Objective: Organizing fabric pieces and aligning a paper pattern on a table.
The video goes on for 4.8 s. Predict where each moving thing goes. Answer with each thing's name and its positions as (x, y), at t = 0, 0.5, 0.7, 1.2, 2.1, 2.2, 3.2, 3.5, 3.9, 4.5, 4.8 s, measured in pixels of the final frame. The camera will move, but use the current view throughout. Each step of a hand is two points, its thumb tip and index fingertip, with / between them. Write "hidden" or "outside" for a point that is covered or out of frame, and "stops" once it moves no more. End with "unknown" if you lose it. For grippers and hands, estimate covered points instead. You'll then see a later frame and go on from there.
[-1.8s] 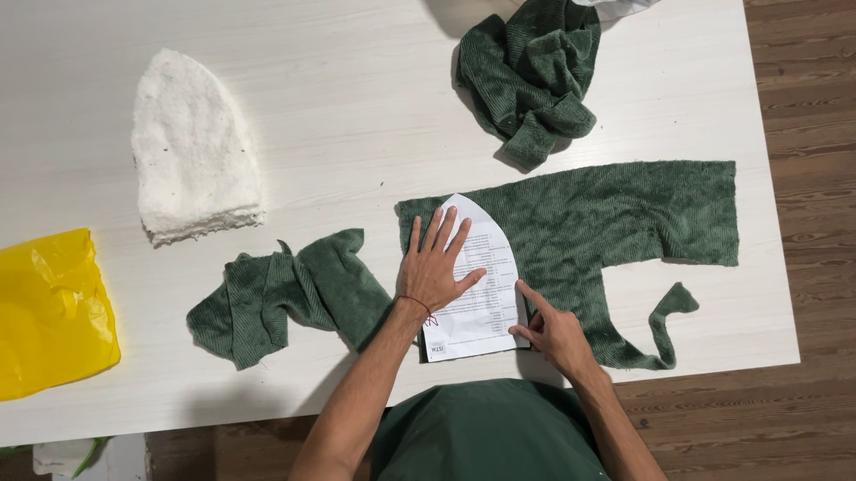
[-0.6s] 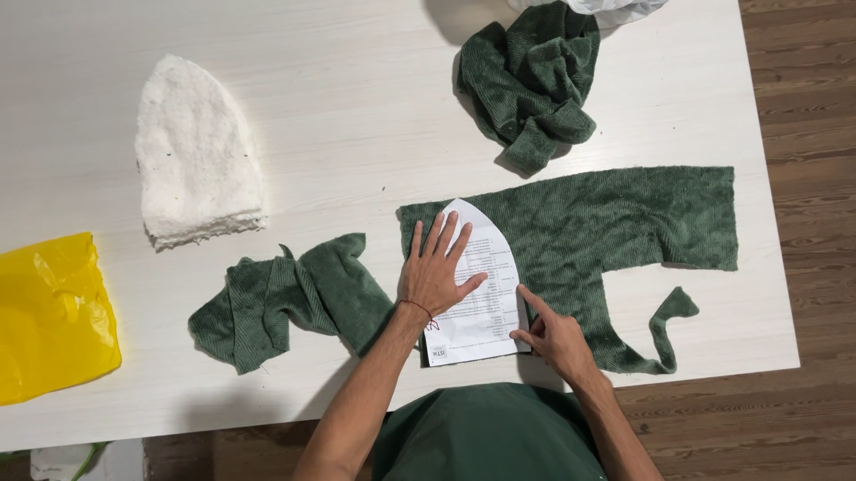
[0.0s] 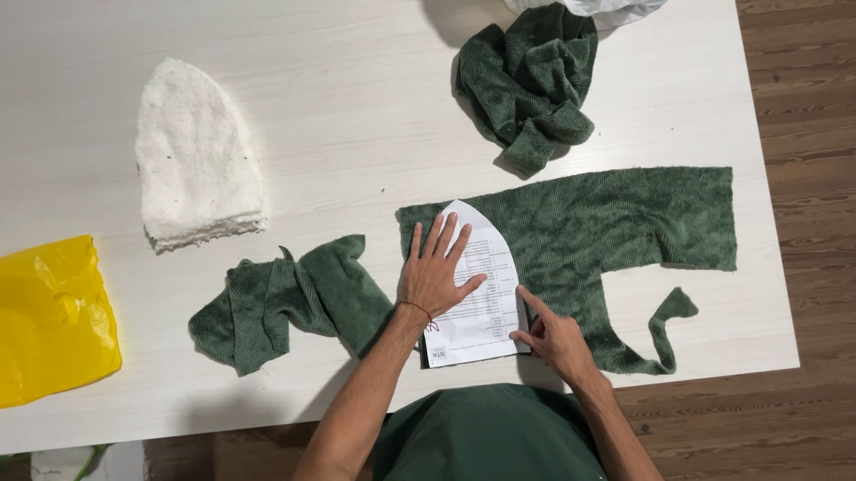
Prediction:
large green fabric piece: (526, 84) (526, 84) (526, 84) (526, 84) (453, 75) (441, 79) (409, 125) (415, 144) (409, 113) (388, 83) (375, 97)
white paper pattern: (472, 289) (471, 289) (472, 288) (478, 296) (473, 309) stops
left hand: (484, 278)/(465, 226) (485, 278)/(465, 226) (485, 278)/(466, 226) (499, 251)/(477, 212) (335, 131)/(347, 134) (317, 137)/(329, 137) (358, 103)/(350, 90) (388, 111)/(376, 98) (336, 109)/(313, 93) (379, 140)/(357, 94) (352, 167)/(330, 113)
right hand: (512, 338)/(522, 288) (513, 338)/(521, 288) (513, 338)/(522, 289) (553, 291)/(562, 256) (573, 126)/(566, 115) (588, 118)/(584, 109) (509, 150)/(504, 147) (517, 149)/(513, 134) (539, 110)/(548, 90) (557, 97)/(582, 78) (550, 119)/(550, 93)

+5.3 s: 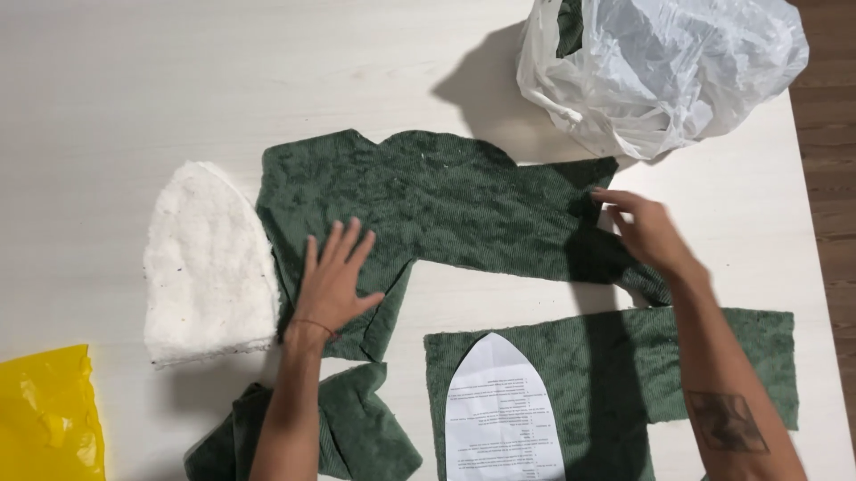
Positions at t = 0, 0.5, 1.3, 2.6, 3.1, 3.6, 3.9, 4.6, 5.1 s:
large green fabric piece: (417, 211) (430, 204) (425, 192) (529, 196) stops
white plastic bag: (658, 72) (658, 72) (658, 72) (663, 61) (644, 49) (686, 38) (692, 29) (771, 24) (771, 24)
jagged green fabric scrap: hidden hidden hidden hidden hidden (758, 42) (827, 2) outside outside
small green fabric scrap: hidden hidden hidden hidden hidden hidden hidden (660, 3) (615, 67)
left hand: (383, 299)/(364, 233) (436, 308)/(409, 250) (362, 191)/(340, 155) (574, 42)/(593, 12) (595, 28)/(596, 20) (639, 71)/(654, 5) (717, 91)/(740, 0) outside (584, 65)/(591, 39)
right hand: (605, 214)/(597, 194) (545, 183)/(553, 155) (460, 194)/(475, 147) (675, 74)/(694, 36) (698, 51)/(687, 11) (780, 64)/(754, 20) (831, 2)/outside outside outside

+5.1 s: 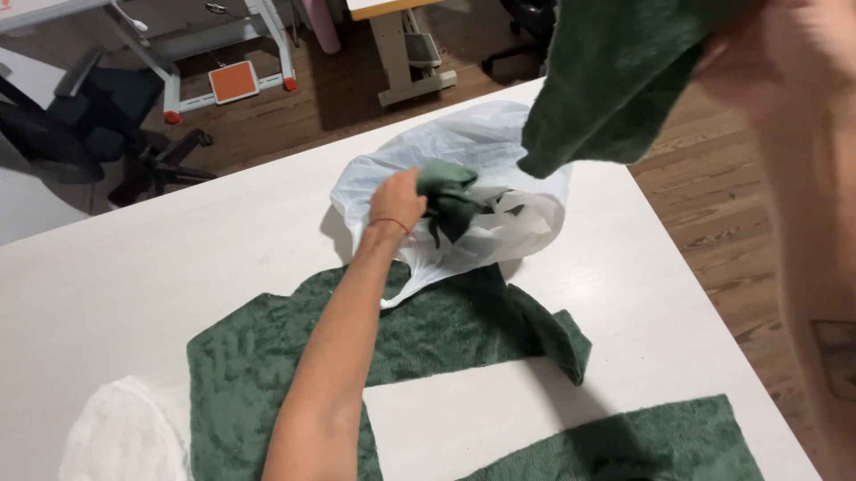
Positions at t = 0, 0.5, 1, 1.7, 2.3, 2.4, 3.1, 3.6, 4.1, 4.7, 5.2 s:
white plastic bag: (461, 180) (461, 180) (461, 166) (447, 170) (452, 161) (451, 238) stops
jagged green fabric scrap: (615, 80) (639, 223) (588, 309) stops
green fabric piece with strip: hidden hidden hidden hidden (486, 166) (485, 165) (431, 197) (428, 188) (500, 193) (525, 212) (484, 313)
small green fabric scrap: (448, 194) (470, 205) (448, 227) (457, 226) hidden hidden hidden hidden hidden hidden hidden
left hand: (420, 199)/(420, 178) (461, 209)/(469, 203) (478, 263)/(476, 231) (479, 223)/(462, 192) (466, 168)/(455, 142) (468, 163)/(459, 152) (426, 194)/(404, 177) (415, 159)/(407, 132) (415, 158)/(410, 147) (499, 200)/(502, 196) (418, 328)/(412, 317)
right hand: outside (643, 254)/(622, 222) (515, 251)/(495, 241) (491, 182)/(479, 141) (515, 137)/(506, 131) (499, 133)/(492, 130) (476, 236)/(461, 168) (460, 181)/(448, 151) (521, 130)/(521, 93) (583, 153)/(571, 128) (553, 313)/(534, 303)

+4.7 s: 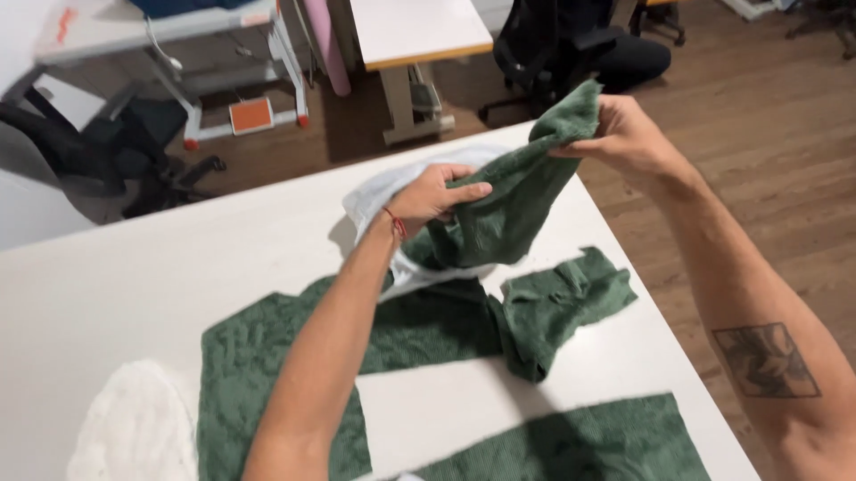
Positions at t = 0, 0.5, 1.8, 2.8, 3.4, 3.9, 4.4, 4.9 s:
white plastic bag: (421, 214) (421, 214) (421, 214) (421, 214) (421, 214) (421, 214) (421, 214) (440, 189)
green fabric piece with strip: (508, 200) (472, 294) (465, 395) (464, 381) (432, 355) (434, 353) (428, 371) (431, 353)
left hand: (487, 187)/(490, 190) (413, 309)/(408, 297) (422, 373)/(410, 328) (402, 333)/(399, 323) (371, 311)/(360, 292) (438, 429)/(438, 381) (417, 318)/(413, 309) (461, 241)/(464, 232)
right hand: (553, 152)/(545, 133) (532, 300)/(515, 288) (512, 383)/(507, 368) (572, 246)/(577, 238) (492, 276)/(491, 266) (478, 330)/(463, 305) (448, 342)/(431, 314) (469, 163)/(460, 145)

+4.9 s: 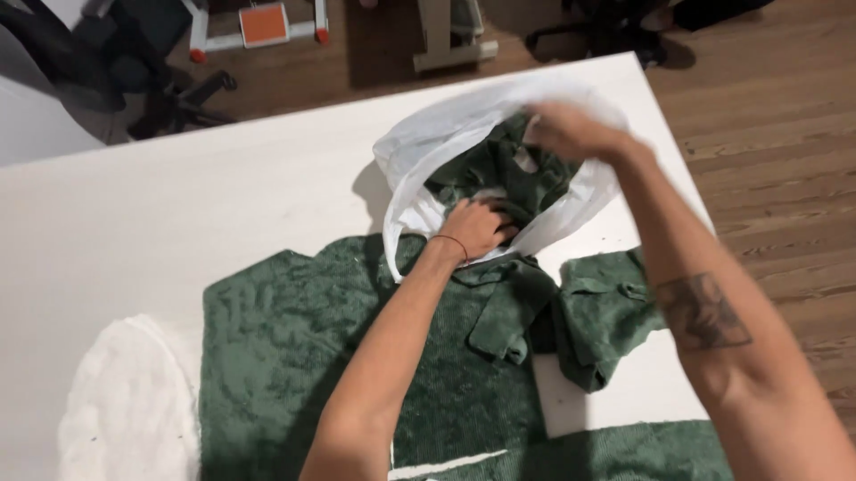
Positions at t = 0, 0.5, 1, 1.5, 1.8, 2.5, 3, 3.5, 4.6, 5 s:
white plastic bag: (498, 167) (497, 169) (514, 171) (506, 150) (523, 166) (502, 256) stops
long green fabric piece: hidden hidden hidden hidden hidden (534, 158) (503, 148) (475, 161) (544, 147) (519, 240)
left hand: (510, 227)/(514, 214) (525, 194)/(501, 191) (461, 163)/(456, 151) (471, 175)/(478, 174) (517, 233)/(524, 186) (521, 199)/(534, 123) (487, 113)/(489, 106) (461, 110)/(463, 98) (449, 129)/(435, 127) (412, 202)/(413, 193)
right hand: (531, 130)/(522, 104) (530, 175)/(535, 152) (549, 121)/(548, 101) (550, 130)/(548, 113) (554, 152)/(555, 138) (557, 162)/(560, 162) (551, 151)/(553, 113) (487, 203)/(506, 154) (633, 110)/(648, 100) (627, 278)/(611, 267)

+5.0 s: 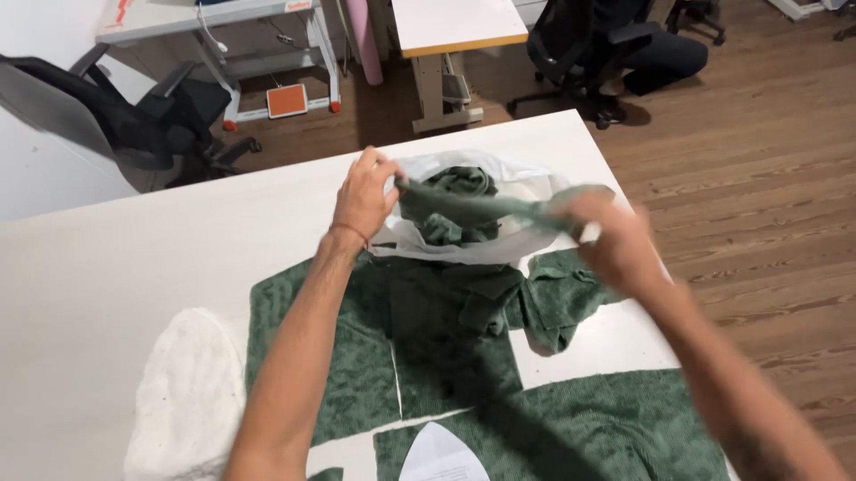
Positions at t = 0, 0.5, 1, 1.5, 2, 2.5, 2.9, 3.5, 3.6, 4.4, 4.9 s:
jagged green fabric scrap: (568, 297) (568, 297) (568, 297) (568, 297) (568, 297) (568, 297) (599, 267) (569, 239) (567, 239) (550, 269) (550, 269)
long green fabric piece: (481, 207) (445, 303) (462, 310) (452, 317) (433, 362) (422, 358) (432, 342) (427, 325) (428, 326) (414, 318) (396, 307)
white paper pattern: (441, 457) (441, 457) (441, 457) (441, 457) (441, 457) (441, 457) (441, 457) (441, 457) (441, 457) outside outside
left hand: (399, 187)/(400, 179) (366, 284)/(370, 269) (423, 398)/(409, 388) (426, 395)/(415, 391) (361, 420)/(361, 420) (352, 416)/(350, 416) (358, 424)/(346, 419) (411, 377)/(403, 368) (402, 385)/(395, 376) (408, 382)/(404, 360) (379, 438)/(371, 428)
right hand: (560, 226)/(546, 216) (428, 406)/(420, 379) (520, 331)/(540, 309) (511, 338)/(532, 332) (498, 395)/(505, 410) (469, 385)/(484, 388) (568, 290)/(601, 259) (558, 251)/(573, 226) (560, 266)/(574, 231) outside/(473, 466) outside/(496, 476)

